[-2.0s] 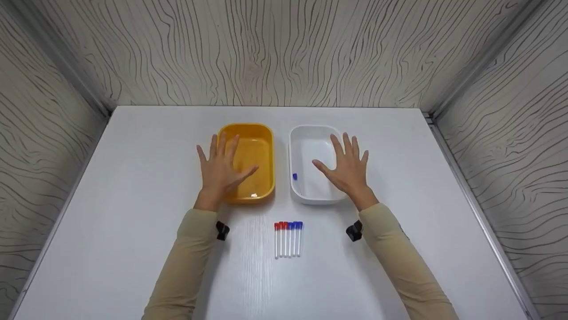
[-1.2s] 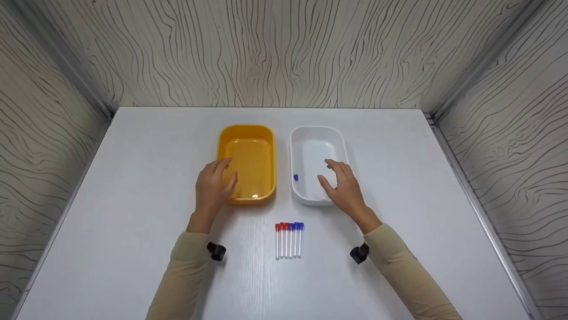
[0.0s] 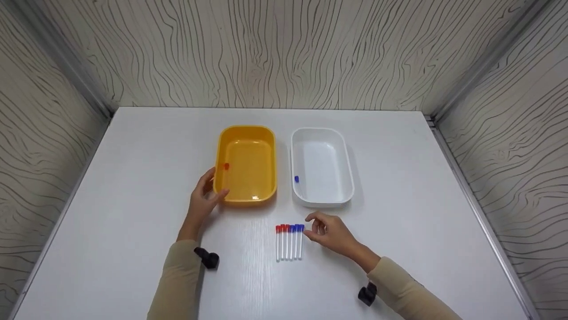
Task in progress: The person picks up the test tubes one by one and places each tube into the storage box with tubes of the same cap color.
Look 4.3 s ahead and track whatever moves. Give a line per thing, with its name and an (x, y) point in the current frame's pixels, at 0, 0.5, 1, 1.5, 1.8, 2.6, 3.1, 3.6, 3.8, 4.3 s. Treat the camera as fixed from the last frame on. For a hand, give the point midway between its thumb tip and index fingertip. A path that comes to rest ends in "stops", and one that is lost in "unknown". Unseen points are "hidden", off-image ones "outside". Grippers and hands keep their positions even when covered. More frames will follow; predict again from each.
blue-capped test tube: (301, 242) (301, 242) (301, 242) (301, 242) (301, 242) (304, 239) (304, 236) (305, 229) (307, 221) (308, 210)
right hand: (312, 235) (310, 242) (308, 245) (307, 246) (307, 248) (309, 246) (309, 245) (311, 237) (312, 229) (314, 218)

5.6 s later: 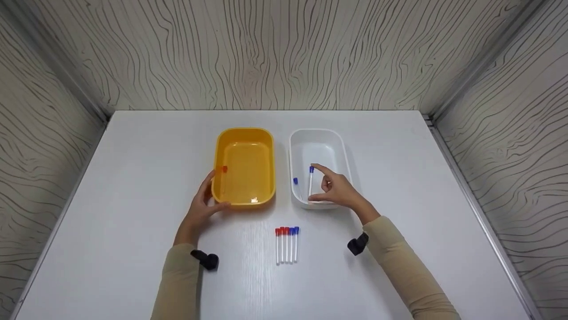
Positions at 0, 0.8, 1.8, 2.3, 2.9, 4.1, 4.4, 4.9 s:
right hand: (316, 190) (313, 187) (313, 195) (313, 196) (311, 194) (309, 200) (307, 209) (305, 222)

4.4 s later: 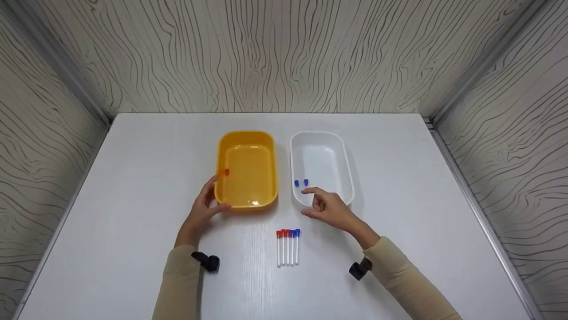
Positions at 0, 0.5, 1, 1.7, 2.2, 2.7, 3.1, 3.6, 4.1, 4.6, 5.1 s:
red-capped test tube: (288, 247) (288, 247) (288, 247) (288, 247) (288, 247) (287, 246) (289, 244) (288, 239) (286, 232) (280, 223) (275, 212)
right hand: (308, 211) (306, 225) (300, 240) (296, 252) (294, 254) (294, 253) (295, 251) (294, 246) (291, 239) (286, 230) (281, 219)

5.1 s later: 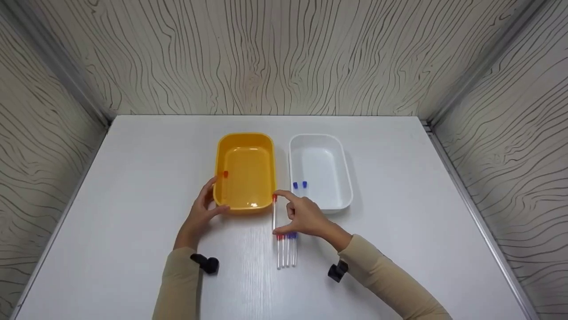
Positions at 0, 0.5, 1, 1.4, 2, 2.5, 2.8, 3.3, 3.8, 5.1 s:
red-capped test tube: (274, 213) (267, 202) (263, 190) (258, 183) (249, 183) (242, 186) (239, 187) (239, 188) (240, 191) (228, 194)
right hand: (280, 221) (273, 209) (269, 197) (264, 190) (255, 190) (247, 192) (244, 194) stops

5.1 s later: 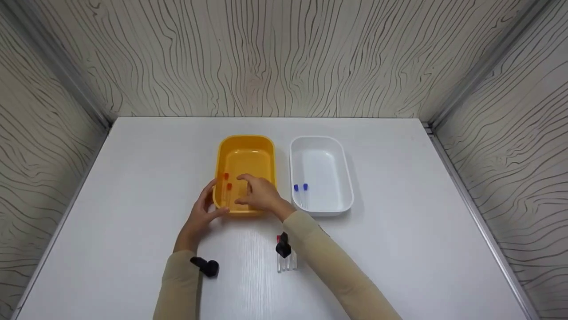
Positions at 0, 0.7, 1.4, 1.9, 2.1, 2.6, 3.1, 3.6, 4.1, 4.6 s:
right hand: (243, 198) (250, 200) (257, 217) (270, 234) (275, 238) (281, 247) (286, 255) stops

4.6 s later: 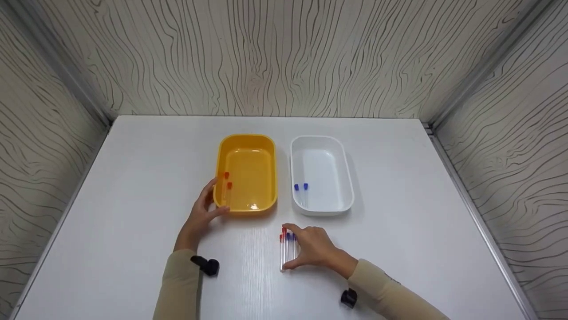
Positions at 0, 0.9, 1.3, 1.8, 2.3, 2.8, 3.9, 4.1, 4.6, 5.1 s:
red-capped test tube: (284, 248) (279, 237) (275, 232) (269, 217) (263, 203) (257, 194) (243, 185) (241, 186) (239, 190) (240, 194)
right hand: (290, 254) (285, 244) (280, 239) (275, 223) (269, 210) (262, 202) (248, 192) (247, 192) (244, 196) (246, 200)

